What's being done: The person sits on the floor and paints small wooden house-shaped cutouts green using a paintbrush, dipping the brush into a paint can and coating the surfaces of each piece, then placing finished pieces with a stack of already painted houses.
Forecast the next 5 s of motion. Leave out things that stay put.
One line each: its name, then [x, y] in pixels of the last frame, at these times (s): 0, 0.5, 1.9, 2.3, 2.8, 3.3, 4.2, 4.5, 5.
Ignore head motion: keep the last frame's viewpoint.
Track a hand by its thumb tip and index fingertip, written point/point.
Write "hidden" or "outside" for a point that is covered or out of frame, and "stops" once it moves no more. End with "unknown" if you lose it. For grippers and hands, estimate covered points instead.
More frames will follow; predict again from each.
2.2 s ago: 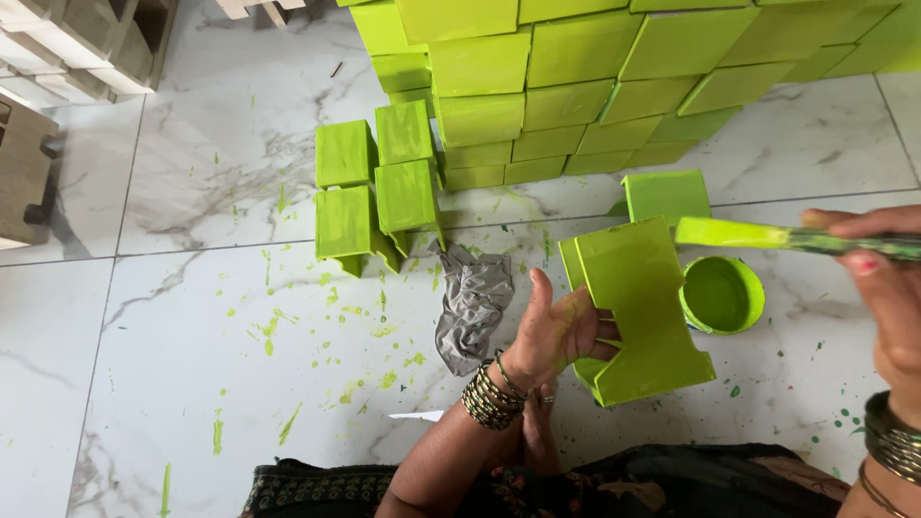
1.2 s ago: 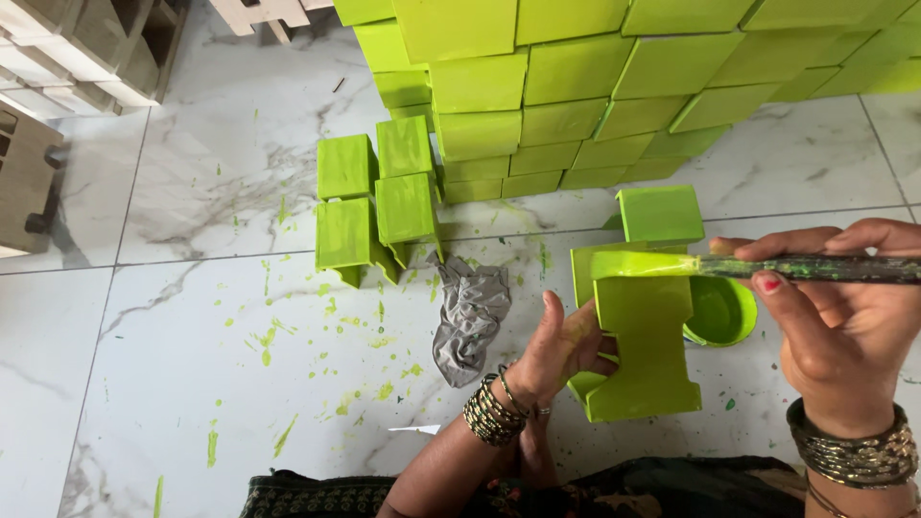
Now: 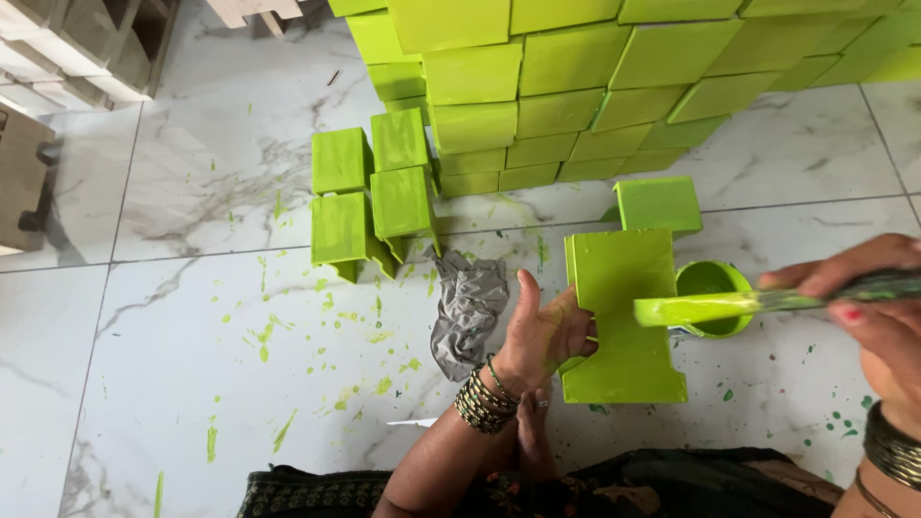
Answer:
green wooden house cutout: [622, 317] [615, 318] [610, 323] [625, 299] [632, 309] [628, 308] [617, 288] [614, 280] [639, 296]
paintbrush: [777, 301] [802, 274] [794, 228] [792, 230] [789, 223] [735, 340] [726, 370] [712, 371] [735, 301]
left hand: [516, 271]/[617, 276] [512, 272]/[612, 279] [499, 261]/[615, 285] [531, 280]/[630, 278] [553, 295]/[648, 279] [563, 304]/[640, 277] [539, 289]/[641, 269] stops
right hand: [832, 296]/[812, 284] [882, 280]/[863, 273] [866, 239]/[851, 229] [881, 234]/[868, 226] [785, 230]/[845, 223] [681, 328]/[725, 325] [674, 365]/[726, 358] [649, 354]/[705, 361] [753, 310]/[803, 304]

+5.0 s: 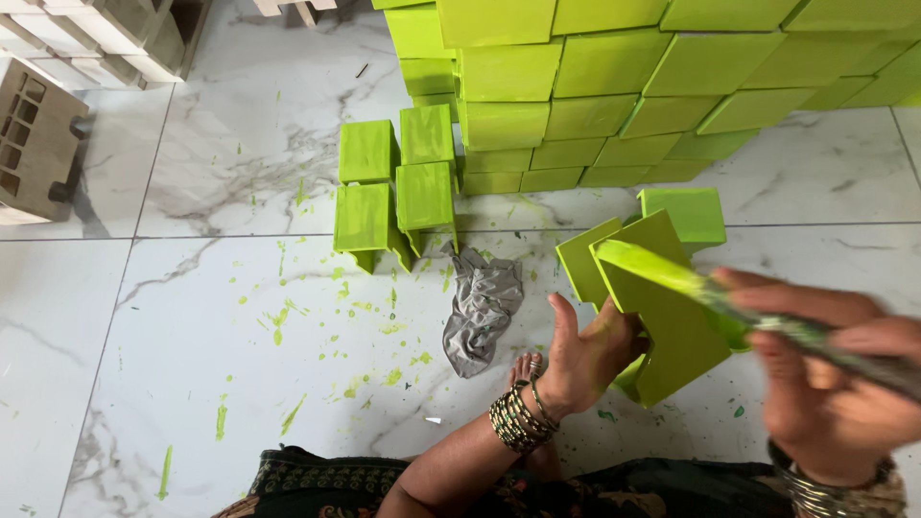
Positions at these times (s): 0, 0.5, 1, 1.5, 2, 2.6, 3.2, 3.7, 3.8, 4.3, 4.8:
green wooden house cutout: [653, 307] [658, 318] [665, 323] [657, 320] [654, 321] [654, 319] [657, 319] [658, 322] [664, 329] [650, 317] [650, 322]
paintbrush: [755, 315] [771, 192] [791, 190] [789, 196] [775, 205] [787, 217] [807, 207] [819, 222] [824, 225] [840, 245] [807, 250]
left hand: [549, 293]/[656, 276] [569, 322]/[664, 292] [581, 337]/[670, 297] [570, 339]/[663, 294] [573, 341]/[655, 290] [573, 337]/[658, 286] [578, 339]/[662, 292] [556, 323]/[653, 278] [553, 311]/[659, 276] [532, 294]/[641, 268] [533, 297]/[639, 274]
right hand: [774, 326]/[826, 323] [803, 187]/[832, 140] [818, 158]/[839, 129] [817, 179]/[862, 131] [794, 185]/[842, 132] [773, 210]/[830, 175] [794, 195]/[792, 198] [843, 211]/[827, 210] [881, 223]/[852, 217] [874, 254]/[869, 249] [820, 253]/[870, 241]

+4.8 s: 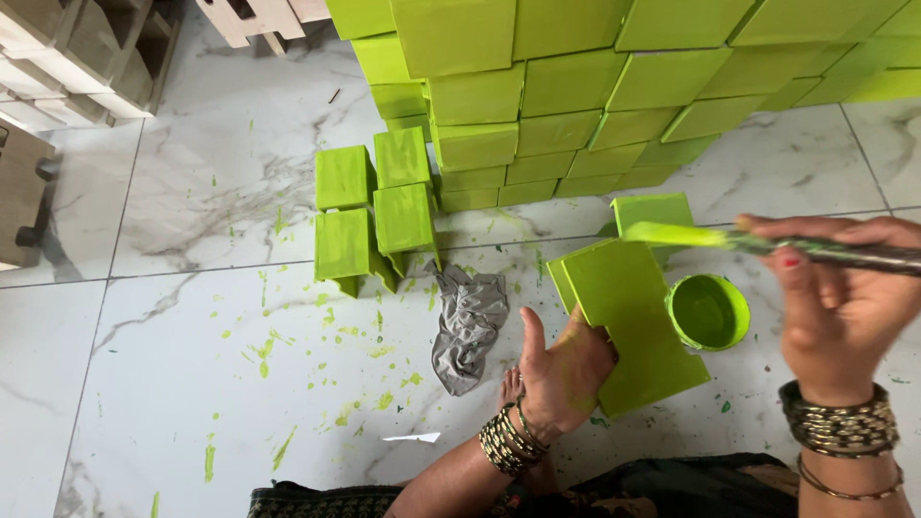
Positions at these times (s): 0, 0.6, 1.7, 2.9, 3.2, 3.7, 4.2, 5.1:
green wooden house cutout: [633, 325] [629, 329] [608, 325] [583, 314] [583, 320] [576, 319] [576, 321] [585, 331]
paintbrush: [774, 246] [795, 249] [793, 252] [778, 267] [797, 260] [807, 279] [806, 245] [805, 256]
left hand: [518, 309]/[620, 279] [539, 290]/[624, 291] [481, 265]/[600, 297] [465, 270]/[535, 320] [467, 272]/[538, 327] [463, 270]/[531, 323] [461, 274]/[532, 326] [478, 274]/[552, 335]
right hand: [786, 248]/[831, 234] [822, 245]/[867, 238] [863, 265]/[888, 263] [832, 277]/[865, 275] [861, 269]/[893, 269] [877, 273]/[912, 267] [863, 256]/[892, 256] [867, 287]/[911, 275]

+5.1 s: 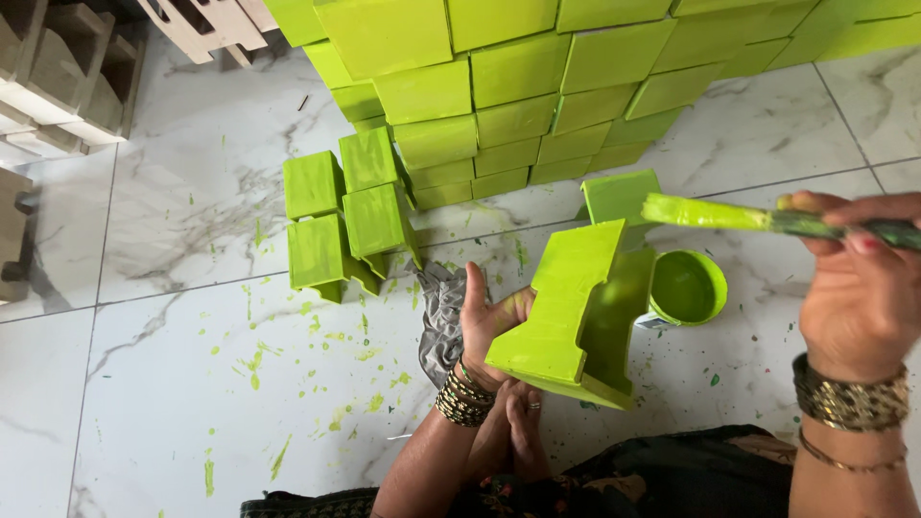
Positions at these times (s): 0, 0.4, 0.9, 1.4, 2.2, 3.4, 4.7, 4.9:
green wooden house cutout: [574, 315] [559, 306] [559, 303] [560, 301] [546, 285] [526, 271] stops
paintbrush: [783, 222] [740, 325] [730, 361] [739, 329] [727, 336] [714, 314] [707, 355] [706, 354]
left hand: [464, 268]/[540, 322] [453, 265]/[534, 303] [457, 264]/[528, 307] [456, 265]/[532, 305] [444, 259]/[521, 287] [425, 261]/[505, 265] [426, 270]/[509, 248] [425, 268]/[508, 245]
right hand: [847, 247]/[888, 231] [789, 335]/[834, 315] [796, 380]/[839, 374] [774, 338]/[819, 314] [798, 344]/[834, 321] [750, 318]/[809, 293] [649, 354]/[671, 335] [686, 364]/[714, 340]

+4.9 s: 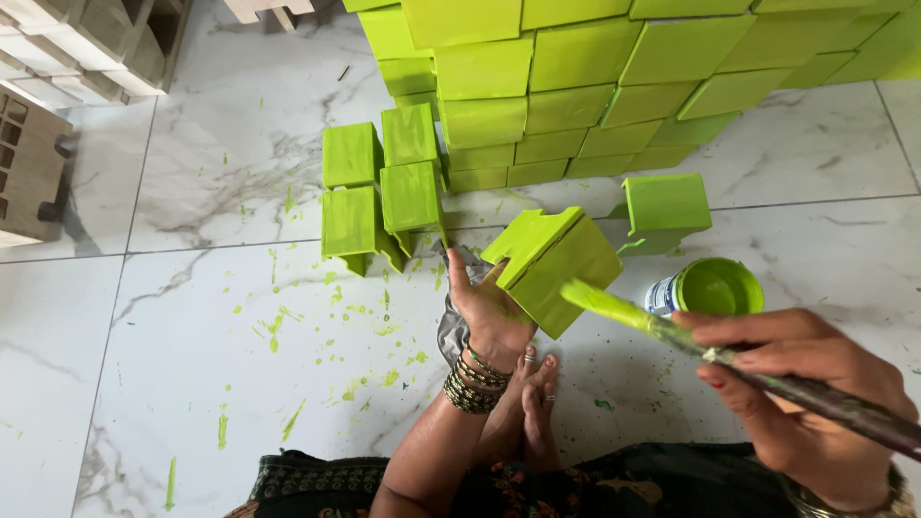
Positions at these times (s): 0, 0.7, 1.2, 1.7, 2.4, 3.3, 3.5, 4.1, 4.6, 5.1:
green wooden house cutout: [550, 268] [569, 271] [565, 272] [553, 257] [531, 235] [577, 242] [581, 248] [614, 277] [625, 298] [620, 291]
paintbrush: [737, 366] [729, 359] [726, 366] [737, 350] [743, 403] [781, 284] [772, 323] [783, 299] [775, 308] [765, 350]
left hand: [448, 252]/[532, 237] [460, 251]/[548, 244] [463, 252]/[548, 243] [457, 251]/[543, 226] [444, 265]/[528, 205] [464, 260]/[576, 227] [469, 257]/[584, 233] [495, 262]/[613, 268] [512, 266]/[631, 272] [524, 294]/[629, 263]
right hand: [715, 373]/[748, 352] [704, 375]/[738, 359] [696, 375]/[733, 358] [723, 363]/[758, 342] [709, 397]/[728, 396] [830, 313]/[831, 301] [818, 341]/[809, 316] [835, 330]/[822, 304] [821, 333]/[808, 326] [783, 360]/[779, 333]

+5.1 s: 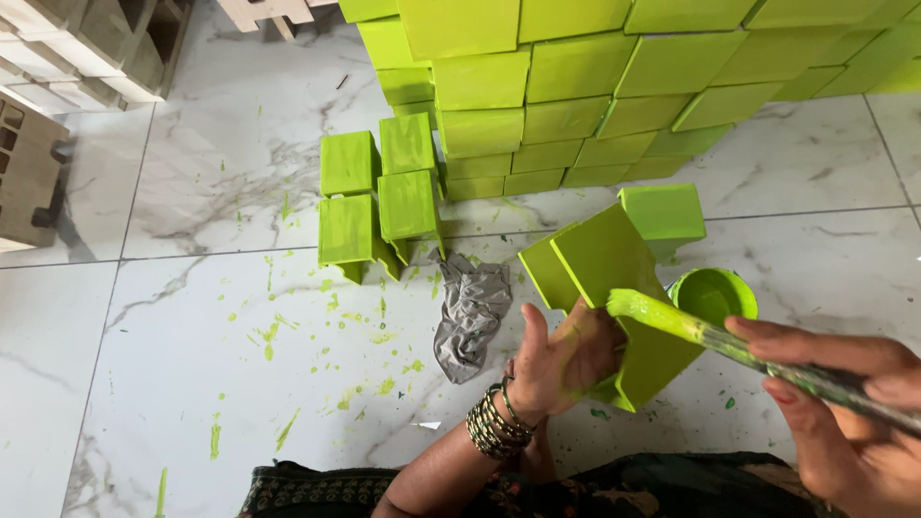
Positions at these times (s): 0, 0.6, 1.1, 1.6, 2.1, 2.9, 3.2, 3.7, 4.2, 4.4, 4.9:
green wooden house cutout: [616, 299] [617, 302] [620, 298] [626, 296] [649, 318] [642, 303] [627, 299] [599, 263] [574, 278] [584, 284] [583, 278]
paintbrush: [760, 360] [754, 391] [754, 393] [751, 346] [758, 297] [782, 263] [724, 292] [659, 225] [688, 175] [705, 180] [676, 193]
left hand: [521, 302]/[625, 272] [511, 300]/[632, 266] [512, 303]/[632, 266] [517, 302]/[631, 266] [557, 331]/[654, 290] [538, 313]/[638, 268] [531, 317]/[622, 264] [511, 286]/[601, 237] [490, 291]/[575, 245] [484, 289]/[582, 252] [499, 282]/[583, 246]
right hand: [778, 370]/[774, 343] [764, 398]/[777, 395] [773, 397]/[779, 397] [780, 375]/[780, 362] [798, 324]/[822, 305] [859, 298]/[852, 287] [738, 299]/[788, 285] [660, 230]/[709, 205] [664, 181]/[688, 158] [696, 179]/[693, 165] [685, 197]/[692, 187]

